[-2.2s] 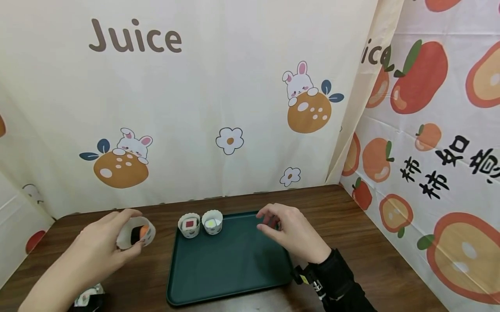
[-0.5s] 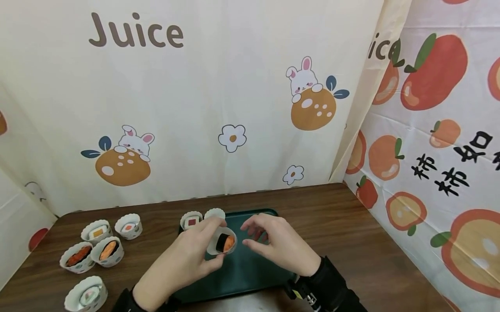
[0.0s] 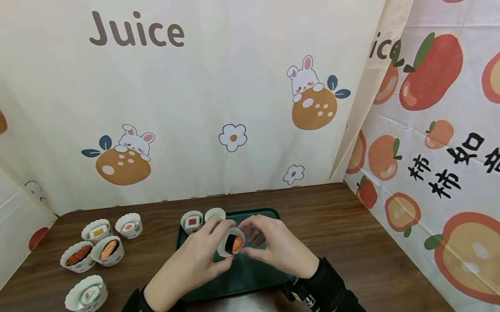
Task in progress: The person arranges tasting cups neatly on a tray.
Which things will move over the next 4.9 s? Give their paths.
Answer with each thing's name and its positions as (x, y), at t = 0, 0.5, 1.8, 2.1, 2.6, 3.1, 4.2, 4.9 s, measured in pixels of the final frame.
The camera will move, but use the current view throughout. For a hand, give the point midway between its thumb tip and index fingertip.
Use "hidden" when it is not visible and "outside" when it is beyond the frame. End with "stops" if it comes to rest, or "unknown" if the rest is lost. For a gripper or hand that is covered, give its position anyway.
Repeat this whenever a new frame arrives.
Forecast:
paper cup with nori-banded salmon sushi: (231, 243) (234, 240) (243, 239) (244, 240) (246, 237) (248, 222) (240, 217) (239, 217)
left hand: (234, 243) (230, 239) (234, 240) (234, 242) (229, 247) (202, 229) (193, 226) (195, 226)
right hand: (240, 243) (240, 241) (237, 243) (237, 244) (241, 240) (244, 224) (237, 218) (238, 217)

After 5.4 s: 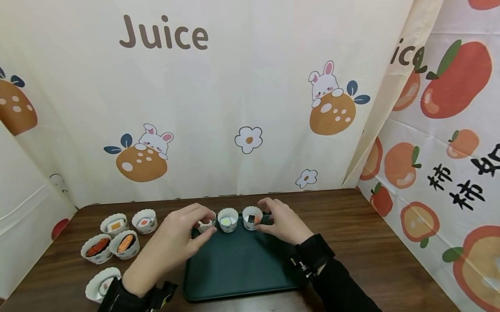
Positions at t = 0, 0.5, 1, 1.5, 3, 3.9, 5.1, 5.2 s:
paper cup with round maki roll: (103, 285) (103, 285) (103, 285) (103, 285) (103, 285) (109, 287) (165, 256) (174, 253)
left hand: (215, 229) (221, 237) (230, 242) (238, 240) (110, 278) (114, 287) (171, 259) (179, 256)
right hand: (257, 218) (269, 222) (277, 230) (278, 229) (282, 237) stops

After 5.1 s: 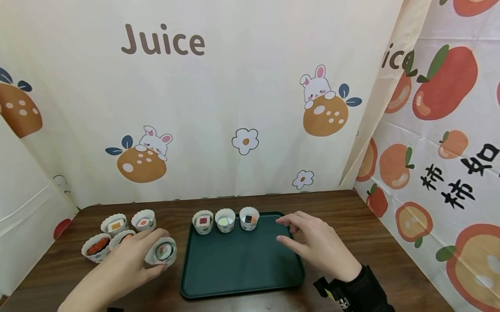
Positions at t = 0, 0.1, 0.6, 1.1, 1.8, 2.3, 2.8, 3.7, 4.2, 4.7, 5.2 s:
paper cup with round maki roll: (161, 251) (169, 248) (202, 239) (225, 242) (243, 247) (249, 249) (252, 245) (259, 244) (262, 244) (265, 239) (274, 226)
left hand: (167, 256) (175, 253) (207, 244) (229, 246) (248, 251) (253, 253) (251, 249) (253, 249) (255, 251) (240, 238) (217, 223)
right hand: (278, 234) (277, 234) (277, 235) (273, 241) (262, 249) (257, 252) (255, 248) (254, 248) (254, 247) (259, 242) (269, 227)

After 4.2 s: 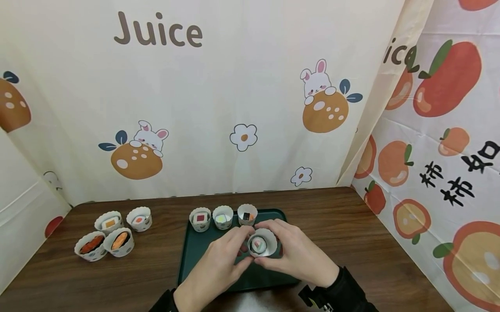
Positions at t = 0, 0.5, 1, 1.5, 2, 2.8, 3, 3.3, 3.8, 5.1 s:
paper cup with round maki roll: (263, 244) (264, 238) (272, 224) (269, 216) stops
left hand: (254, 249) (239, 236) (216, 221) (212, 219) (213, 220) (216, 227) (216, 230) (210, 232) (172, 229) (92, 240)
right hand: (254, 246) (258, 240) (268, 225) (268, 217) (268, 214) (277, 213) (279, 214) (276, 220) (269, 230) (262, 250)

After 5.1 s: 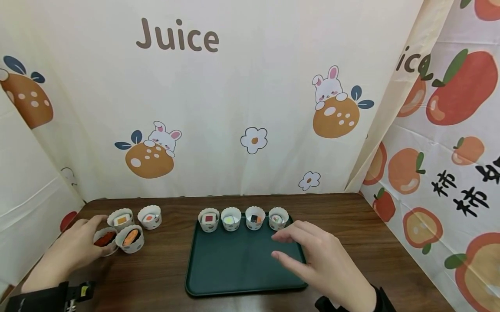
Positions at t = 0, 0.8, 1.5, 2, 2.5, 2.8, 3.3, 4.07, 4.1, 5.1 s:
paper cup with red roe sushi: (105, 241) (105, 241) (106, 240) (104, 241) (99, 240) (95, 234) (108, 220) (153, 224) (156, 225) (232, 258)
left hand: (106, 235) (105, 241) (107, 240) (104, 242) (98, 242) (95, 235) (111, 218) (159, 226) (162, 226) (240, 260)
right hand: (273, 252) (270, 258) (271, 257) (272, 255) (273, 255) (273, 255) (274, 252) (273, 249) (273, 249) (254, 259)

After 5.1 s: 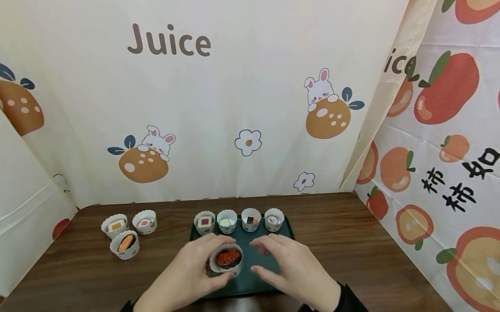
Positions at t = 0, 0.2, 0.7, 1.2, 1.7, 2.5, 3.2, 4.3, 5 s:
paper cup with red roe sushi: (227, 260) (234, 262) (242, 259) (250, 259) (252, 259) (223, 248) (202, 245) stops
left hand: (236, 262) (243, 264) (242, 261) (244, 262) (242, 263) (151, 239) (123, 233) (121, 235) (118, 238)
right hand: (249, 260) (247, 264) (245, 263) (245, 263) (245, 262) (218, 250) (198, 246) (205, 244) (235, 244)

